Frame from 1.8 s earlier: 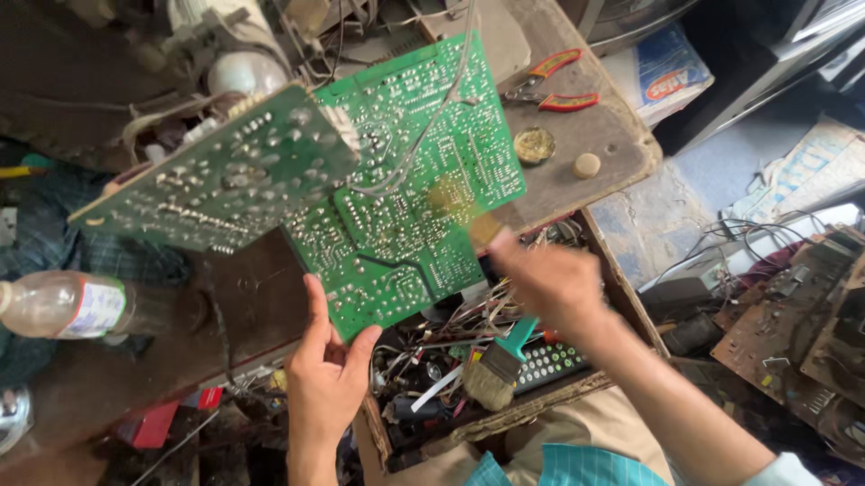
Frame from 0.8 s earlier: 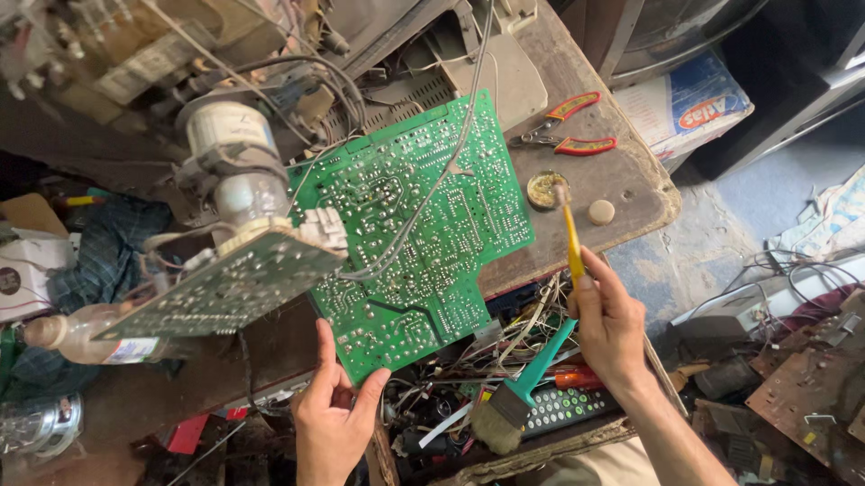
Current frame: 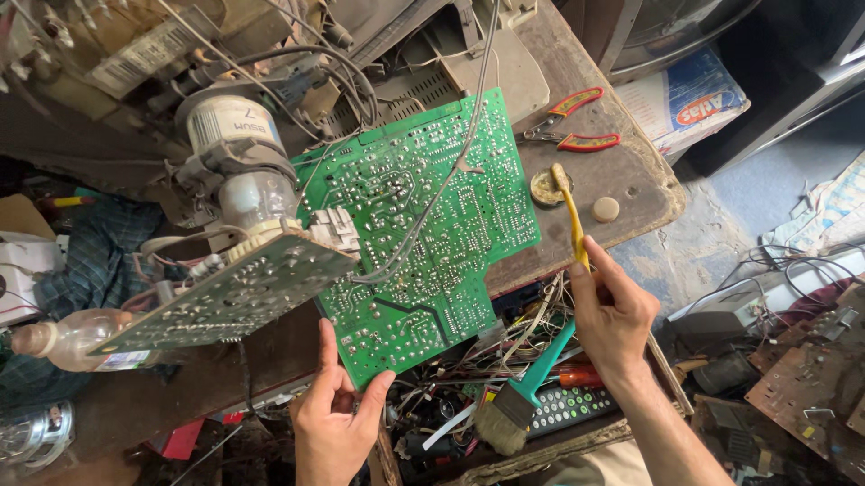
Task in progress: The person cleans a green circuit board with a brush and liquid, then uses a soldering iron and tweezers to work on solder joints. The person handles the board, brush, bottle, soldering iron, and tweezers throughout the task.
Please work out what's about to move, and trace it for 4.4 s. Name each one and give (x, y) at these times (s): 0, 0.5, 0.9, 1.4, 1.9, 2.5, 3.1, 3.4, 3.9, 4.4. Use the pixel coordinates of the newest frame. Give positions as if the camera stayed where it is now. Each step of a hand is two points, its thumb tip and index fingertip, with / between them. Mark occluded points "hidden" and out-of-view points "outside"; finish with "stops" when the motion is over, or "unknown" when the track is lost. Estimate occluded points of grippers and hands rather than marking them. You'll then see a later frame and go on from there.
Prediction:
large green circuit board: (415, 238) (410, 234) (389, 234) (388, 234) (411, 234) (418, 232) stops
yellow toothbrush: (574, 223) (463, 312) (447, 322) (485, 270) (475, 268) (523, 255) (515, 228) (495, 224) (517, 229) (606, 258)
left hand: (387, 376)/(322, 322) (373, 379)/(311, 331) (351, 394)/(287, 345) (348, 395)/(282, 347) (375, 379)/(315, 326) (385, 373)/(323, 319) stops
right hand: (577, 266)/(589, 236) (493, 346)/(488, 326) (479, 356)/(475, 332) (505, 314)/(511, 285) (514, 293)/(513, 269) (537, 298)/(534, 278) (536, 279)/(535, 253) (520, 275)/(518, 249) (533, 277)/(533, 251) (621, 295)/(634, 269)

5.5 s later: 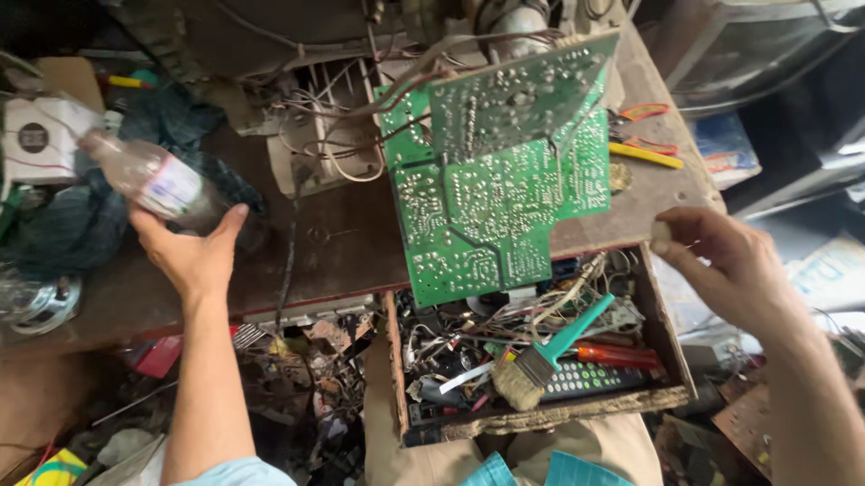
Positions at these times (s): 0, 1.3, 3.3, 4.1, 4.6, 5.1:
clear plastic bottle: (169, 189) (483, 345) hidden hidden hidden hidden
beige bottle cap: (661, 236) (579, 323) hidden hidden hidden hidden
yellow-handled soldering iron: hidden hidden hidden (668, 241) (690, 241) (648, 247)
left hand: (245, 195)/(134, 172) (431, 311)/(448, 281) unknown
right hand: (662, 248)/(667, 220) (577, 328)/(575, 309) (485, 284)/(485, 279) (690, 259)/(689, 266) (695, 267)/(714, 232) (665, 278)/(670, 247)

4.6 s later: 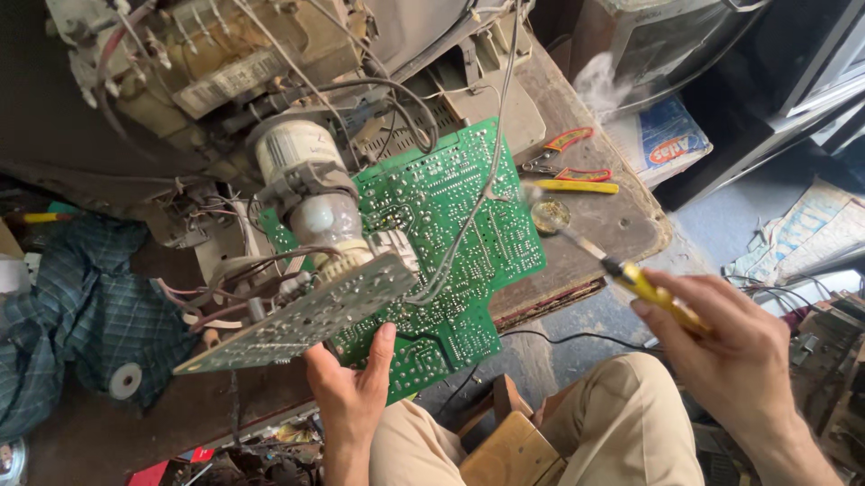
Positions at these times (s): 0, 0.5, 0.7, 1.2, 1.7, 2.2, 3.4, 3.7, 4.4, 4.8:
yellow-handled soldering iron: (632, 278) (593, 291) (590, 291) (600, 299) (588, 305) (594, 309) (499, 348) (525, 340) (620, 310) (593, 313)
left hand: (386, 328)/(340, 309) (387, 329)/(347, 313) (389, 328)/(353, 319) (388, 328)/(364, 325) (387, 328)/(358, 316) (386, 327)/(358, 315) (379, 329)/(332, 304) (378, 329)/(341, 309) (384, 328)/(358, 316) (385, 327)/(357, 317)
right hand: (643, 305)/(654, 265) (617, 322)/(614, 288) (614, 324)/(611, 289) (620, 328)/(622, 293) (609, 330)/(611, 296) (611, 335)/(614, 303) (493, 348)/(495, 325) (475, 320)/(475, 315) (640, 348)/(655, 319) (613, 345)/(618, 312)

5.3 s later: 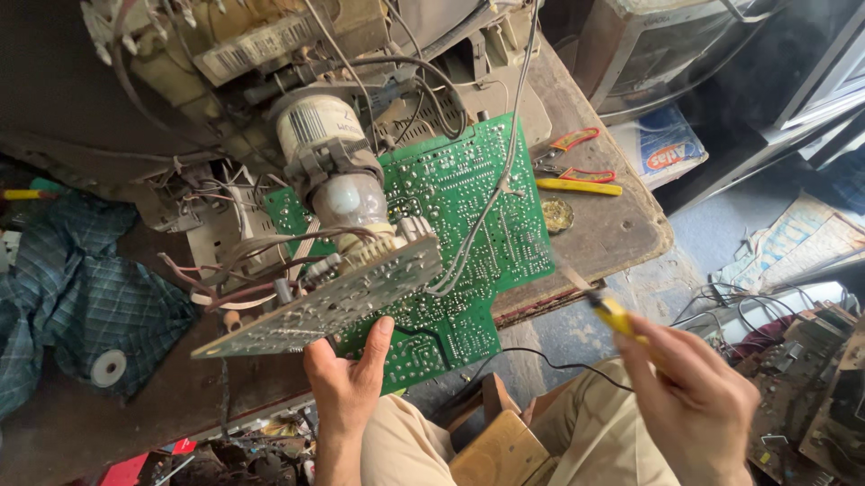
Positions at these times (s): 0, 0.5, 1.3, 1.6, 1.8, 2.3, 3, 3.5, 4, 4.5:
yellow-handled soldering iron: (610, 312) (526, 361) hidden hidden hidden hidden (661, 373) (605, 209) (701, 211) (629, 264)
left hand: (383, 322)/(355, 310) (381, 322)/(339, 299) (378, 320)/(326, 291) (384, 316)/(334, 287) (384, 318)/(327, 282) (219, 400)/(186, 390) (323, 393)/(331, 383) (535, 321)/(529, 309) (458, 250)/(450, 239) (457, 252)/(448, 243)
right hand: (633, 346)/(641, 322) (526, 373)/(528, 351) (468, 368)/(471, 357) (460, 365)/(467, 359) (467, 347)/(477, 329) (430, 329)/(418, 321) (644, 403)/(630, 382) (558, 293)/(574, 245) (696, 253)/(724, 213) (649, 284)/(658, 265)

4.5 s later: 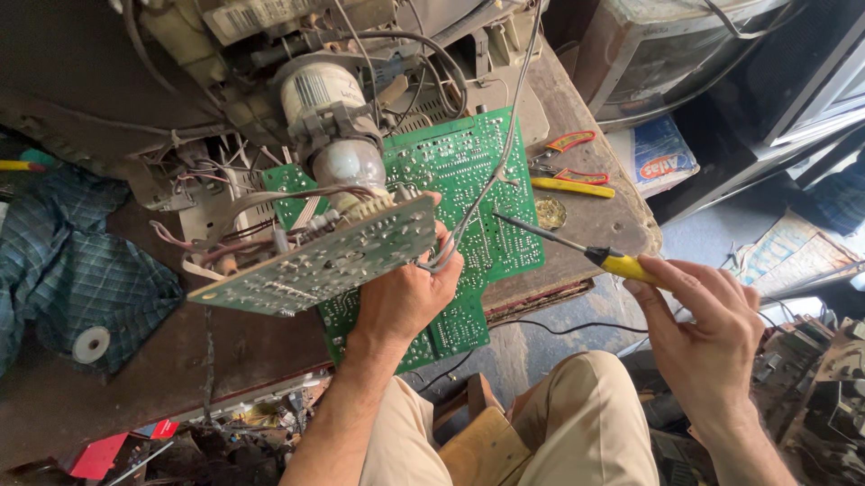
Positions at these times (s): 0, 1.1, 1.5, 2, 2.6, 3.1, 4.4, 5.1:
yellow-handled soldering iron: (616, 263) (608, 263) (606, 264) (642, 260) (617, 267) (612, 272) (599, 262) (599, 263)
left hand: (449, 243)/(441, 233) (449, 241)/(443, 203) (453, 244)/(449, 209) (451, 242)/(445, 216) (446, 224)/(439, 220) (445, 226)/(439, 222) (454, 242)/(445, 238) (456, 243)/(445, 237)
right hand: (635, 283)/(644, 265) (629, 284)/(635, 258) (626, 287)/(631, 257) (652, 282)/(667, 266) (635, 289)/(647, 269) (629, 293)/(639, 267) (616, 283)/(625, 256) (618, 283)/(629, 258)

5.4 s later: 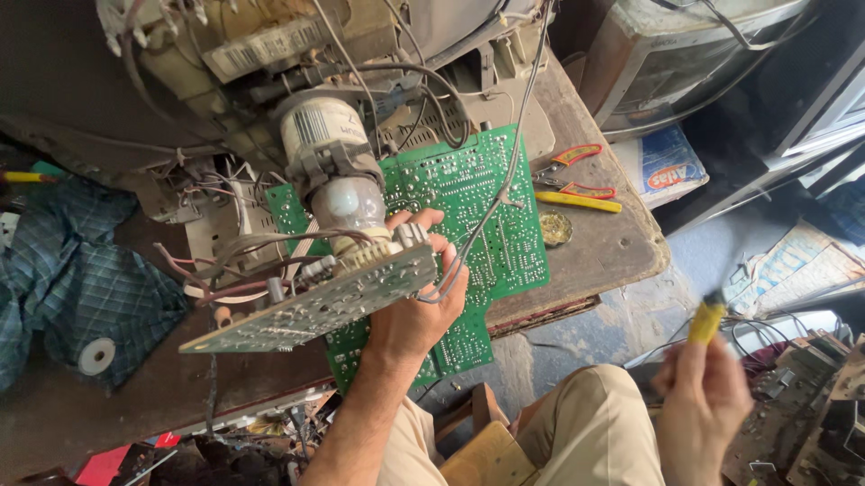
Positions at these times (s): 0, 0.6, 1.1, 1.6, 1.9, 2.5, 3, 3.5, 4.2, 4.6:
wooden drawer full of tools: (543, 317) (543, 317) (543, 317) (512, 335) (494, 383) (495, 398) stops
teal-handled paintbrush: hidden hidden hidden hidden (486, 377) (463, 379) (457, 379) (475, 359) stops
metal tweezers: hidden hidden hidden hidden hidden hidden hidden (468, 378) (513, 381) (592, 278)
left hand: (455, 254)/(445, 249) (453, 261)/(441, 255) (453, 263)/(440, 260) (443, 255)/(437, 241) (443, 246)/(438, 225) (449, 242)/(440, 241) (453, 243)/(442, 249) (456, 245)/(446, 249) (442, 251)/(436, 247) (442, 255)/(436, 253)
right hand: (678, 345)/(680, 334) (457, 344)/(456, 322) (451, 345)/(451, 336) (462, 365)/(465, 363) (497, 458)/(505, 452) (507, 390)/(511, 374) (527, 420)/(510, 406) (519, 401)/(491, 373) (523, 395)/(523, 380) (570, 286)/(574, 249)

